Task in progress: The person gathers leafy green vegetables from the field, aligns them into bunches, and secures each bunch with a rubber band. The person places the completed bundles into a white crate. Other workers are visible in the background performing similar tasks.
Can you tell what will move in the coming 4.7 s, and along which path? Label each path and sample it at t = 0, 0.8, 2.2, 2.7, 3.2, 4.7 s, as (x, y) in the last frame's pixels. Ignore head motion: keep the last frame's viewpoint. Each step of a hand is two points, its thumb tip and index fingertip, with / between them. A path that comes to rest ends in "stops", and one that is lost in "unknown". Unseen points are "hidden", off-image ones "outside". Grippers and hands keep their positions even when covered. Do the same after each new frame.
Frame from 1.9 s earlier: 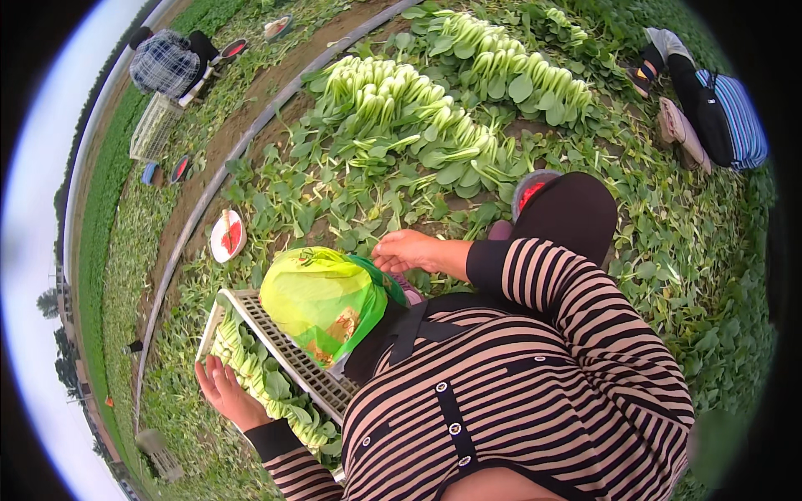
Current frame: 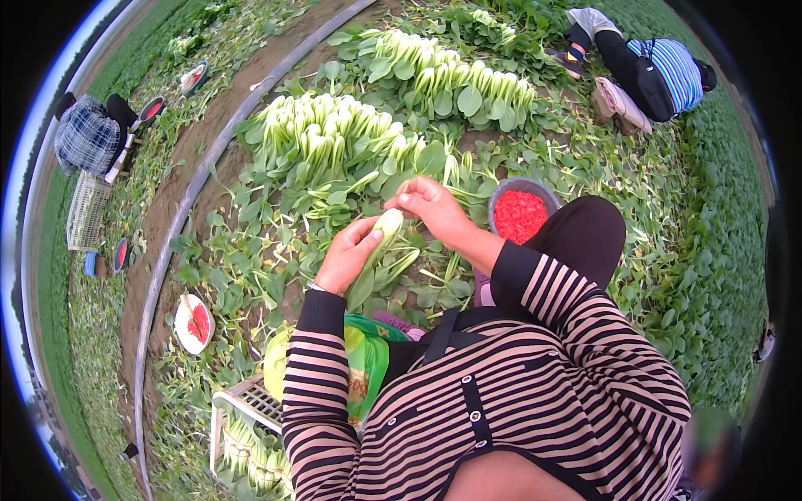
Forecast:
bunch of bok choy: (380, 240) (335, 232) (338, 239) (354, 230) (366, 235) (349, 236)
left hand: (379, 233)/(384, 218) (326, 210)/(328, 206) (339, 207)/(332, 198) (345, 203)/(339, 197) (348, 206)/(351, 190) (322, 208)/(321, 196)
right hand: (402, 196)/(398, 195) (349, 239)/(345, 222) (430, 155)/(438, 143) (355, 217)/(350, 190) (367, 202)/(358, 193) (348, 217)/(342, 200)

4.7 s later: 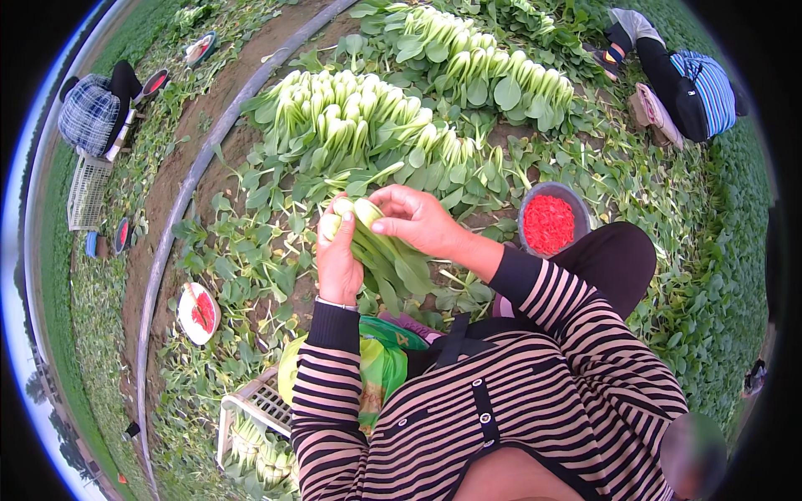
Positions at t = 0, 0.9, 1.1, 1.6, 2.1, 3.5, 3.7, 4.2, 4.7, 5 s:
bunch of bok choy: (373, 244) (358, 242) (360, 243) (370, 247) (381, 248) (381, 253) (385, 248) (389, 238) (388, 242) (382, 246)
left hand: (344, 211)/(342, 195) (333, 217)/(319, 199) (333, 220)/(321, 202) (369, 221)/(351, 193) (377, 223)/(362, 194) (380, 227)/(368, 197) (384, 222)/(374, 197) (384, 219)/(373, 192) (385, 222)/(375, 194) (372, 225)/(360, 197)
right hand: (375, 226)/(367, 204) (433, 220)/(425, 200) (430, 226)/(423, 213) (421, 184)/(416, 175) (382, 222)/(375, 210) (443, 183)/(447, 167) (442, 190)/(440, 168) (405, 216)/(399, 191) (398, 218)/(391, 185) (385, 219)/(377, 189)

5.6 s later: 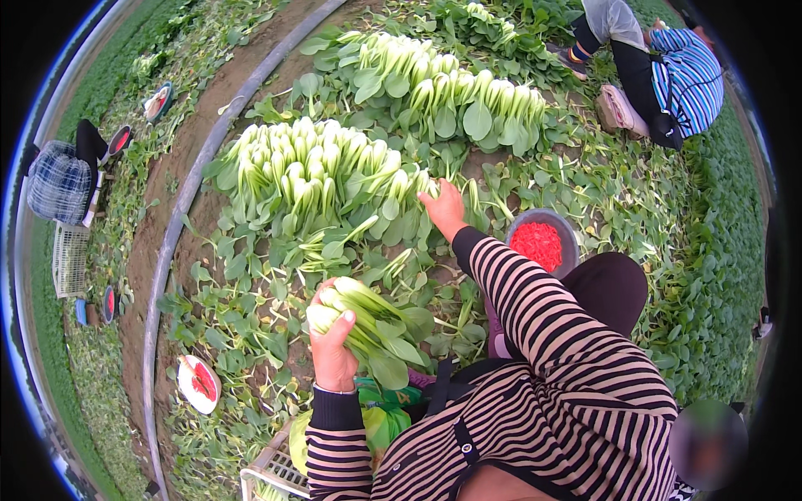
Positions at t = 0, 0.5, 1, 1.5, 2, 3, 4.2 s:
bunch of bok choy: (366, 326) (364, 318) (362, 320) (358, 330) (371, 327) (357, 316) (337, 315)
left hand: (352, 314)/(335, 282) (349, 304)/(331, 276) (340, 300)/(321, 274) (343, 307)/(316, 277) (367, 332)/(342, 284) (339, 290)/(314, 268) (348, 310)/(318, 270)
right hand: (422, 192)/(442, 175) (424, 200)/(426, 185) (357, 303)/(347, 268) (359, 305)/(343, 270) (388, 288)/(380, 296) (375, 305)/(361, 285) (353, 318)/(328, 290)

